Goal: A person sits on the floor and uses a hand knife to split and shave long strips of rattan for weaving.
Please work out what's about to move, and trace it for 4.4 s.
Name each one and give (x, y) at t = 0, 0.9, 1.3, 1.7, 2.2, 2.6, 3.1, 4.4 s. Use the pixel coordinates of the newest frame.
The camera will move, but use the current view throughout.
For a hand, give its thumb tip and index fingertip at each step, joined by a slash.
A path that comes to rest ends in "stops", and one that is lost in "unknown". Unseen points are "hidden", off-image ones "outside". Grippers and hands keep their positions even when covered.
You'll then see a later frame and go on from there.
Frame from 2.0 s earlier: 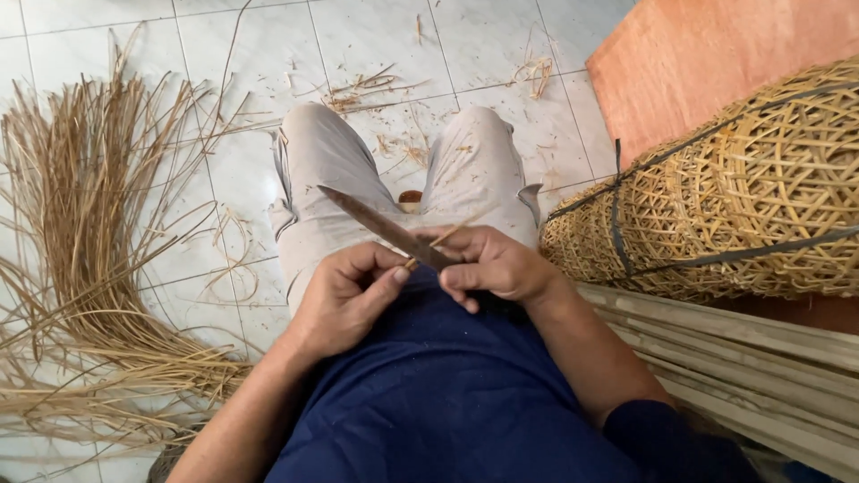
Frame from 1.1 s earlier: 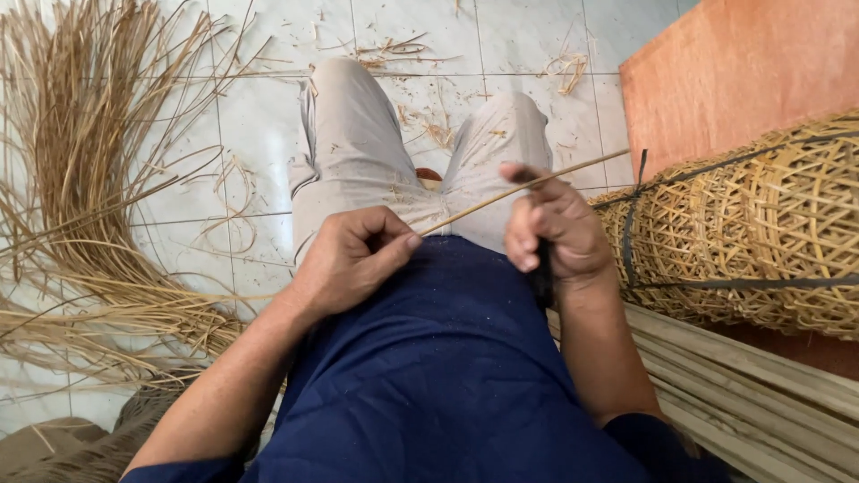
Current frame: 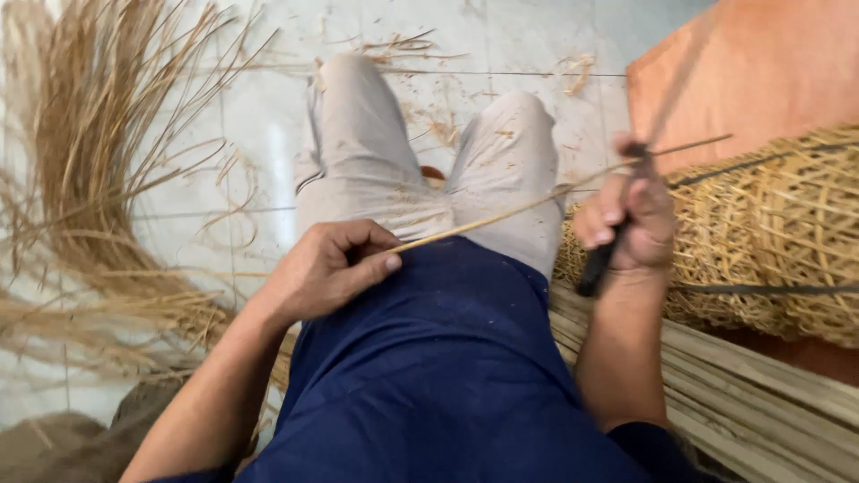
black-handled knife: (650, 150) (462, 227) (471, 222) (532, 192) (446, 224) (471, 206) (453, 211) (446, 213)
long thin rattan strip: (407, 247) (474, 212) (455, 222) (466, 212) (464, 219) (458, 220) (480, 212) (474, 211)
left hand: (393, 267)/(398, 257) (450, 231)/(444, 248) (460, 231)/(452, 236) (449, 229)/(452, 236) (441, 231)/(443, 243) (444, 224)/(443, 240) (466, 249)/(465, 246) (470, 245)/(469, 240)
right hand: (637, 185)/(618, 137) (493, 245)/(462, 192) (493, 243)/(465, 194) (540, 220)/(512, 158) (482, 249)/(463, 209) (481, 247)/(462, 189) (474, 245)/(456, 181) (465, 252)/(455, 173)

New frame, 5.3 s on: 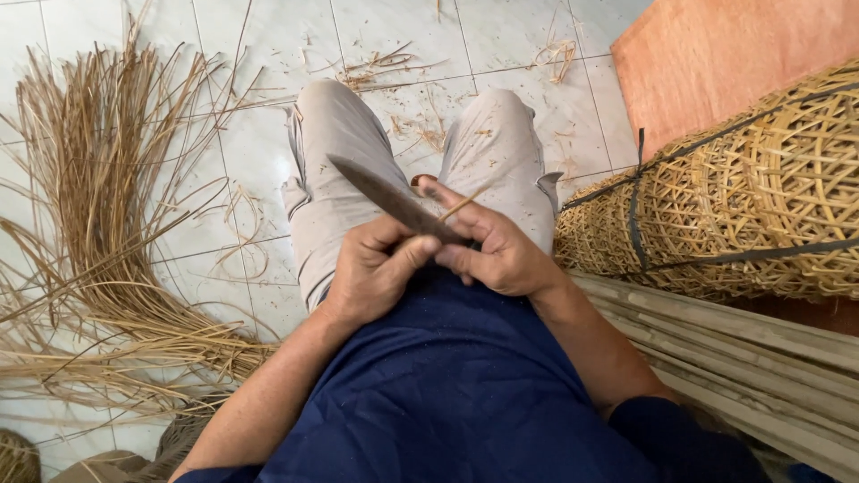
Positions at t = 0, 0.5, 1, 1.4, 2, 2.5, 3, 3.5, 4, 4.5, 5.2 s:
black-handled knife: (416, 219) (415, 227) (414, 224) (415, 218) (515, 152) (520, 143) (549, 180) (463, 199) (419, 237) (420, 228) (429, 212)
long thin rattan strip: (444, 216) (443, 221) (442, 220) (443, 215) (436, 223) (435, 217) (419, 197) (437, 214) (444, 226) (442, 224) (426, 223)
left hand: (434, 241)/(431, 249) (451, 250)/(451, 251) (442, 240)/(446, 255) (434, 241)/(437, 243) (419, 234)/(426, 249) (425, 235)/(427, 234) (406, 217)/(416, 224) (419, 229)/(428, 239) (415, 238)/(417, 260) (426, 235)/(420, 241) (421, 233)/(419, 235)
right hand: (439, 252)/(427, 177) (441, 261)/(419, 180) (438, 261)/(417, 180) (440, 253)/(420, 180) (503, 190)/(485, 145) (513, 190)/(486, 129) (541, 195)/(515, 173) (467, 226)/(444, 193) (457, 252)/(439, 229) (451, 250)/(426, 204) (461, 227)/(439, 178)

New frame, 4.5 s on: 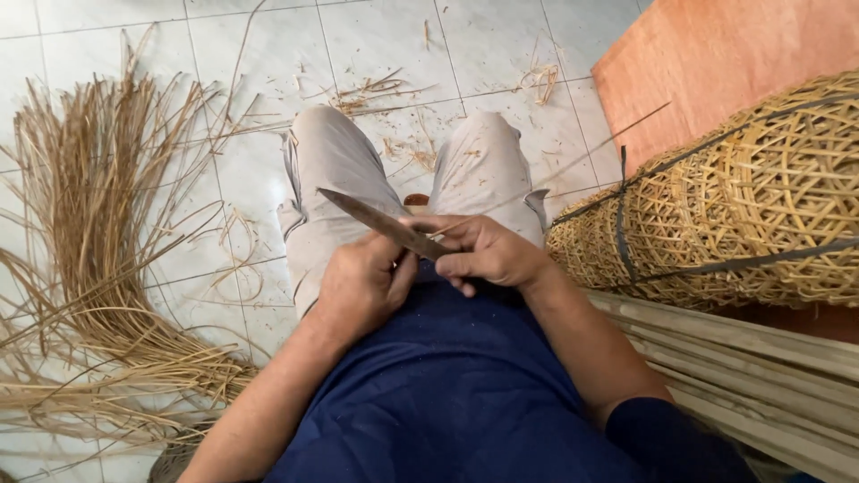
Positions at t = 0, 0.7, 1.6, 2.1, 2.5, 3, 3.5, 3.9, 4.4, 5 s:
black-handled knife: (413, 241) (422, 226) (453, 205) (423, 221) (416, 225) (425, 222) (440, 227) (462, 207) (473, 190) (454, 210)
long thin rattan strip: (435, 237) (420, 237) (421, 236) (440, 215) (441, 220) (442, 219) (422, 241) (421, 237) (420, 231) (424, 223)
left hand: (420, 249)/(414, 254) (415, 246)/(413, 248) (407, 257)/(416, 257) (423, 239)/(435, 241) (436, 246)/(441, 247) (423, 247)/(428, 239) (401, 253)/(402, 270) (399, 250)/(402, 265) (406, 245)/(404, 241) (413, 241)/(415, 239)
right hand: (445, 263)/(420, 218) (453, 241)/(432, 193) (462, 234)/(441, 189) (442, 248)/(418, 193) (437, 256)/(414, 194) (446, 240)/(423, 192) (454, 240)/(434, 211) (468, 224)/(446, 186) (474, 217)/(451, 169) (472, 230)/(442, 179)

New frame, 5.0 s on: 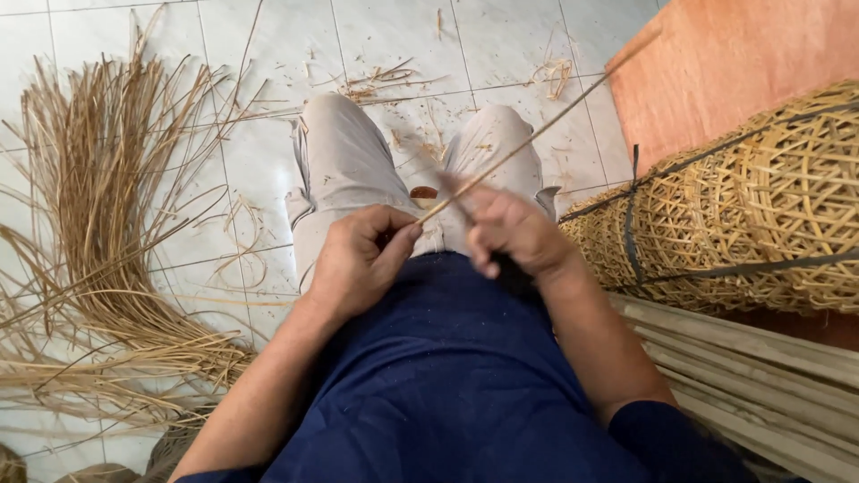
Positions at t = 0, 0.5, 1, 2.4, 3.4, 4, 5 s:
black-handled knife: (459, 204) (435, 224) (480, 163) (524, 149) (415, 218) (415, 228) (410, 232)
long thin rattan strip: (428, 216) (429, 232) (423, 221) (421, 234) (438, 213) (442, 219) (440, 221)
left hand: (417, 234)/(419, 232) (413, 243)/(419, 248) (404, 231)/(410, 248) (404, 251)/(409, 260) (438, 239)/(444, 240) (450, 244)/(456, 256) (444, 249)/(446, 258)
right hand: (476, 224)/(447, 172) (463, 233)/(440, 212) (481, 202)/(452, 152) (517, 167)/(492, 123) (438, 246)/(411, 190) (440, 257)/(416, 188) (433, 263)/(416, 179)

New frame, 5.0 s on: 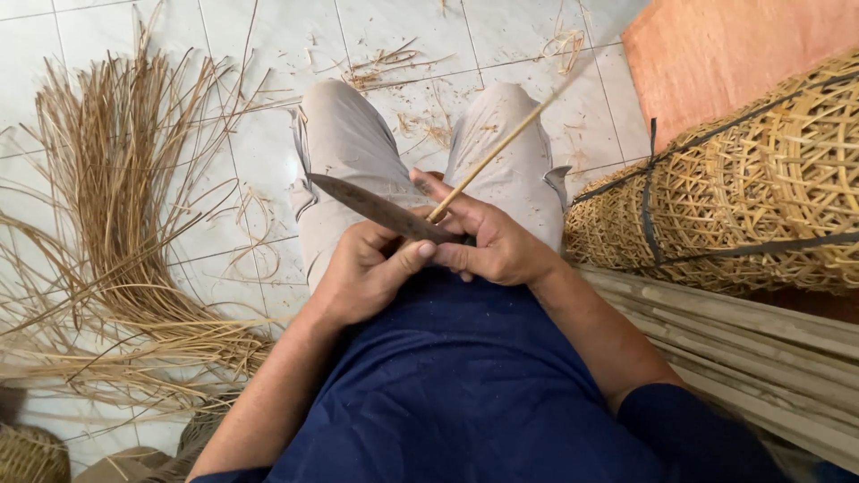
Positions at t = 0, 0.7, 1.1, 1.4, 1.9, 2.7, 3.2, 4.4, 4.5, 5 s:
black-handled knife: (408, 224) (404, 222) (404, 226) (403, 218) (405, 222) (463, 184) (426, 202) (468, 178) (511, 132) (456, 197)
left hand: (442, 242)/(445, 250) (436, 239)/(445, 246) (439, 243)/(451, 242) (426, 234)/(436, 238) (430, 242)/(432, 249) (404, 228)/(416, 242) (408, 229)/(418, 245) (414, 235)/(421, 246) (408, 237)/(412, 253) (405, 235)/(411, 250)
right hand: (432, 255)/(412, 168) (437, 256)/(424, 165) (432, 259)/(410, 169) (432, 251)/(420, 166) (433, 256)/(417, 172) (460, 218)/(432, 162) (460, 217)/(430, 173) (477, 197)/(446, 159) (506, 160)/(474, 118) (460, 221)/(429, 165)

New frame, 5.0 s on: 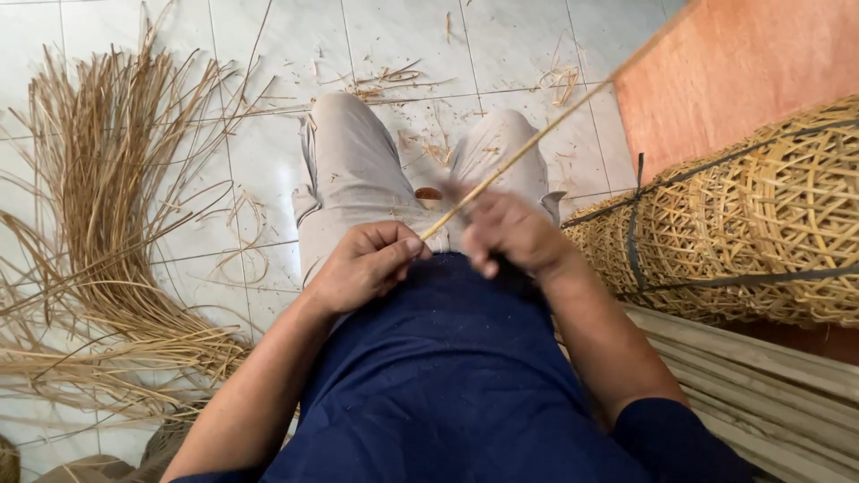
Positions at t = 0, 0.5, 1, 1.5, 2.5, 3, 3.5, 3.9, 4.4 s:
black-handled knife: (464, 212) (468, 201) (515, 162) (432, 224) (494, 173) (429, 232) (489, 190) (458, 215) (529, 153)
long thin rattan strip: (434, 228) (431, 229) (426, 234) (425, 232) (437, 229) (451, 223) (436, 234) stops
left hand: (411, 244)/(416, 259) (420, 249)/(419, 250) (413, 247)/(410, 249) (421, 237)/(418, 247) (420, 242)/(426, 258) (421, 244)/(424, 261) (417, 250)/(425, 263) (419, 249)/(431, 247) (416, 251)/(426, 245)
right hand: (467, 234)/(441, 179) (479, 214)/(458, 175) (510, 191)/(495, 158) (459, 245)/(430, 207) (491, 199)/(468, 176) (462, 244)/(441, 221) (487, 218)/(460, 170) (475, 238)/(447, 188) (516, 188)/(496, 149)

